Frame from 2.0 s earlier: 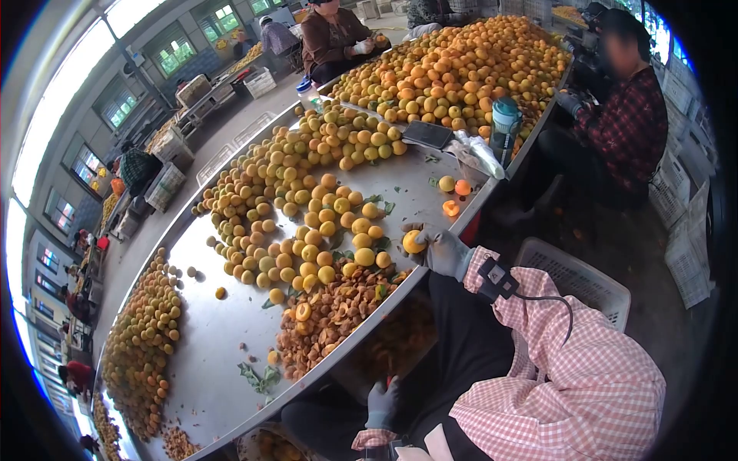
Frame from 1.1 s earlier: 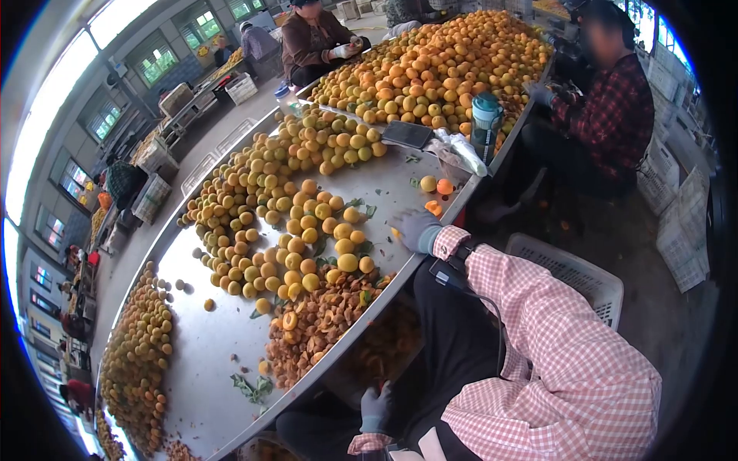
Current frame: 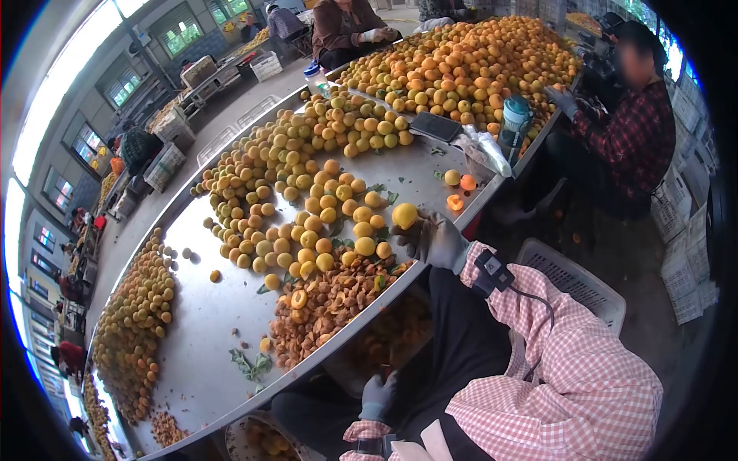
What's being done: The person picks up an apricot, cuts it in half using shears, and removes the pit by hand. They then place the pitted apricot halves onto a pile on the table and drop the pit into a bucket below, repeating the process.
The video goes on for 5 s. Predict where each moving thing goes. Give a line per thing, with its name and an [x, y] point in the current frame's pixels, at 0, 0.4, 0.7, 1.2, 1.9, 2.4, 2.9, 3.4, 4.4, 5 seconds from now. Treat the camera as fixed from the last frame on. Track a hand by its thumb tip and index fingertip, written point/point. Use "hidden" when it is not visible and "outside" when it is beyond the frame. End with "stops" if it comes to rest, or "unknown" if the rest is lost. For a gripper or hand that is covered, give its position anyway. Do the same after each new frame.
red-handled knife: [385, 366] [368, 359] [376, 373] [395, 399] [394, 398] [392, 388] [388, 378] [389, 365] [390, 383] [389, 370]
yellow apricot: [405, 216] [397, 299] [395, 347] [395, 382] [393, 391] [389, 378] [391, 368] [393, 360] [389, 385] [388, 372]
left hand: [394, 373]/[386, 382] [378, 372]/[378, 368] [386, 384]/[373, 375] [400, 412]/[396, 403] [405, 406]/[395, 397] [406, 395]/[394, 388] [395, 386]/[384, 380] [387, 376]/[378, 368] [394, 387]/[383, 377] [393, 377]/[384, 371]
right hand: [421, 209]/[398, 216] [408, 304]/[388, 282] [402, 361]/[376, 334] [397, 403]/[373, 374] [394, 412]/[373, 384] [388, 388]/[374, 364] [390, 366]/[376, 362] [392, 354]/[379, 351] [385, 400]/[372, 370] [385, 386]/[369, 358]

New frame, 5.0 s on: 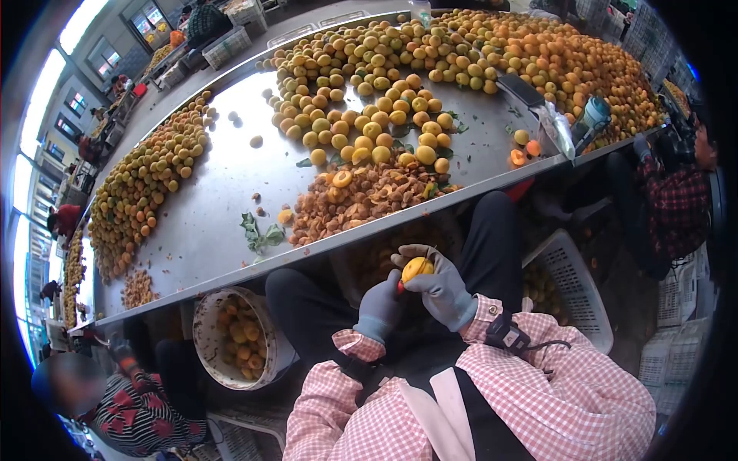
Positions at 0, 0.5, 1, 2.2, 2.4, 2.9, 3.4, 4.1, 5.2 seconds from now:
red-handled knife: [406, 281] [405, 278] [405, 275] [381, 269] [380, 264] [324, 263] [339, 259] [371, 263] [381, 267]
yellow apricot: [417, 272] [416, 269] [411, 265] [433, 258] [426, 254] [406, 253] [361, 245] hidden hidden
left hand: [407, 290]/[401, 280] [405, 286]/[396, 277] [411, 285]/[410, 272] [394, 280]/[390, 288] [394, 270]/[393, 277] [344, 271]/[357, 272] [355, 264]/[362, 265] [377, 267]/[387, 275] [393, 275]/[394, 280]
right hand: [410, 286]/[404, 251] [411, 276]/[400, 248] [411, 277]/[399, 242] [428, 253]/[424, 246] [438, 235]/[418, 236] [421, 240]/[404, 242] [365, 250]/[357, 237] [266, 372]/[260, 362] [368, 392]/[369, 372]

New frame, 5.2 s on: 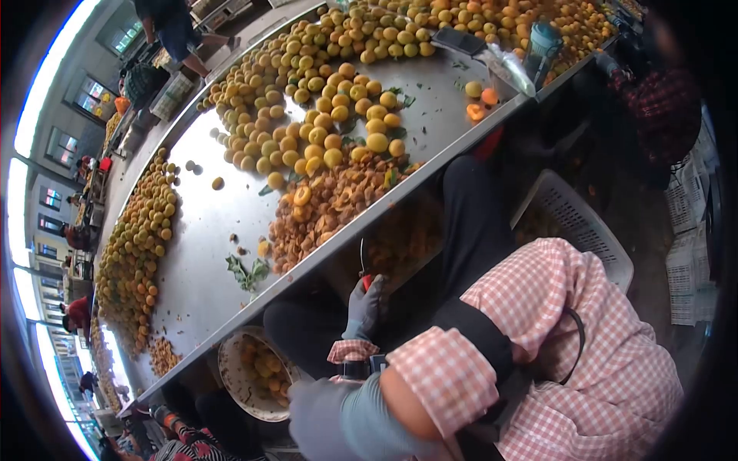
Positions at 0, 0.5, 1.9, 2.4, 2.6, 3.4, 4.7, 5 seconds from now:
red-handled knife: [364, 271] [374, 267] [396, 265] [399, 264] [400, 264] [391, 264] stops
orange apricot half: [302, 196] [302, 196] [302, 196] [302, 196] [302, 198] [304, 210] [315, 214] [306, 200]
left hand: [379, 276]/[382, 279] [385, 271]/[386, 275] [402, 269]/[404, 282] [405, 272]/[407, 274] [406, 273]/[407, 272] [397, 272]/[397, 272] [401, 273]/[399, 279] [401, 273]/[398, 278]
right hand: [370, 407]/[368, 387] [391, 253]/[386, 244] [315, 157]/[310, 146] [296, 187]/[289, 182] [297, 198]/[290, 193] [295, 205]/[293, 206] [311, 200]/[296, 195] [313, 201]/[302, 193]

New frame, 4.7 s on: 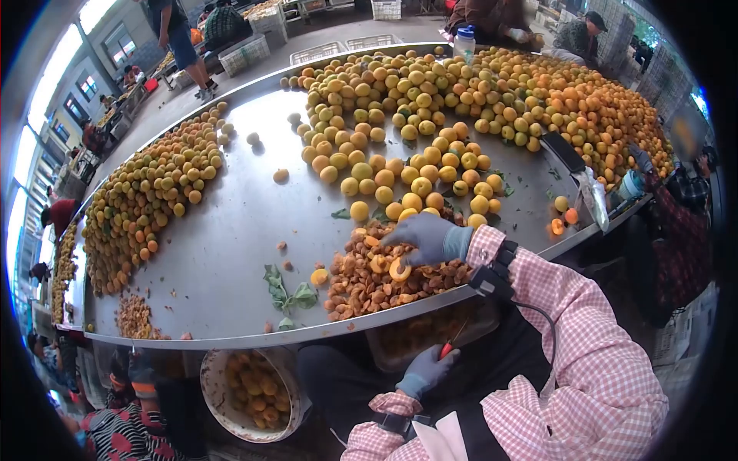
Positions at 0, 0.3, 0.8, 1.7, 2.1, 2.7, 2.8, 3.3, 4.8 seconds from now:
red-handled knife: [451, 342] [450, 344] [431, 345] [467, 384] [461, 377] [457, 366] [457, 362] [445, 348] [449, 344]
orange apricot half: [400, 270] [398, 252] [483, 303] [493, 358] [494, 359] [486, 353] [485, 348] [472, 336] [455, 335]
left hand: [457, 353]/[447, 355] [457, 353]/[447, 355] [446, 354]/[445, 346] [482, 391]/[473, 384] [463, 383]/[464, 366] [463, 369]/[455, 360] [465, 367]/[458, 356] [461, 355]/[448, 340] [471, 342]/[457, 330]
right hand: [408, 257]/[392, 244] [412, 261]/[402, 246] [489, 321]/[477, 287] [493, 389]/[484, 332] [500, 392]/[480, 332] [491, 382]/[479, 319] [481, 377]/[482, 313] [485, 354]/[462, 318] [471, 327]/[457, 325]

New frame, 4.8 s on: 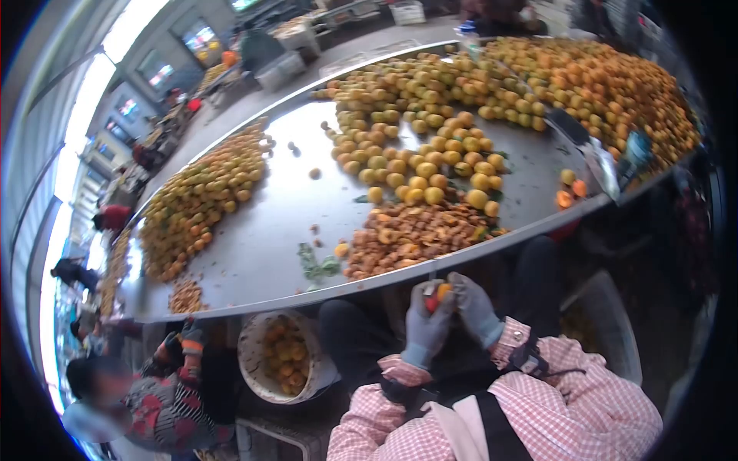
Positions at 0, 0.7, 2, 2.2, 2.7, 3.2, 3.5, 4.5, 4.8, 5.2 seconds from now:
red-handled knife: [432, 295] [414, 304] [256, 357] [253, 362] [252, 359] [324, 301] [343, 286] [370, 271] [377, 272] [375, 274]
orange apricot half: [444, 292] hidden [439, 300] [443, 303] [439, 299] [442, 280] [419, 248] stops
yellow apricot: hidden hidden hidden hidden hidden [428, 197] [428, 197] [421, 182] [425, 193] [452, 217]
left hand: [452, 294]/[441, 284] [432, 301]/[435, 289] [265, 347]/[272, 344] [260, 353]/[269, 349] [256, 354]/[271, 351] [328, 295]/[351, 282] [351, 285]/[372, 275] [386, 275]/[398, 272] [393, 278]/[403, 274] [392, 281]/[402, 277]
right hand: [455, 282]/[445, 282] [443, 291]/[437, 296] [437, 293]/[423, 291] [438, 297]/[426, 295] [431, 297]/[419, 297] [437, 269]/[425, 267] [417, 234]/[414, 226] [423, 197]/[423, 177] [428, 208]/[428, 197] [457, 203]/[443, 210]

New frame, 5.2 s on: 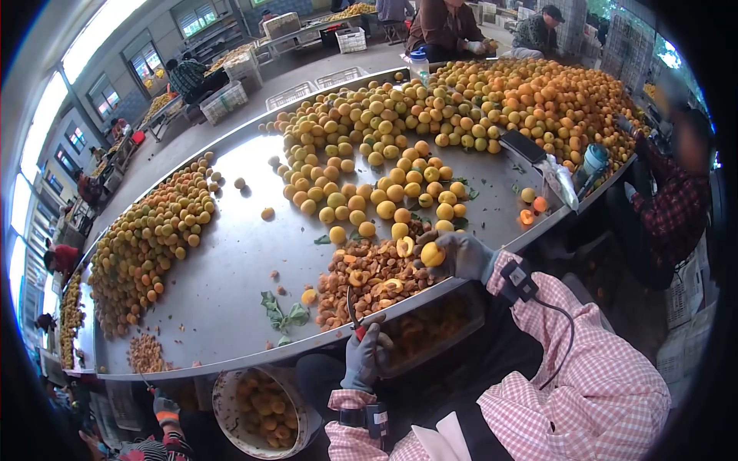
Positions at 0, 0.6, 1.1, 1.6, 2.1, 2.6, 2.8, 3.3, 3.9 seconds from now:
red-handled knife: [355, 320] [439, 339] [465, 335] [466, 352] [463, 351] [471, 360] [470, 360] stops
yellow apricot: [432, 255] [463, 334] [497, 319] [507, 339] [504, 341] [510, 334] [510, 333] [506, 351] [504, 355]
left hand: [375, 326]/[382, 319] [444, 362]/[424, 335] [464, 367]/[469, 360] [474, 368]/[471, 357] [475, 367]/[469, 359] [478, 376]/[467, 365] [477, 376]/[467, 365] stops
right hand: [435, 239]/[420, 247] [452, 321]/[442, 319] [505, 302]/[475, 306] [510, 329]/[481, 334] [506, 342]/[480, 321] [507, 344]/[489, 315] [507, 346]/[489, 317] [494, 372]/[481, 341] [492, 378]/[479, 348]

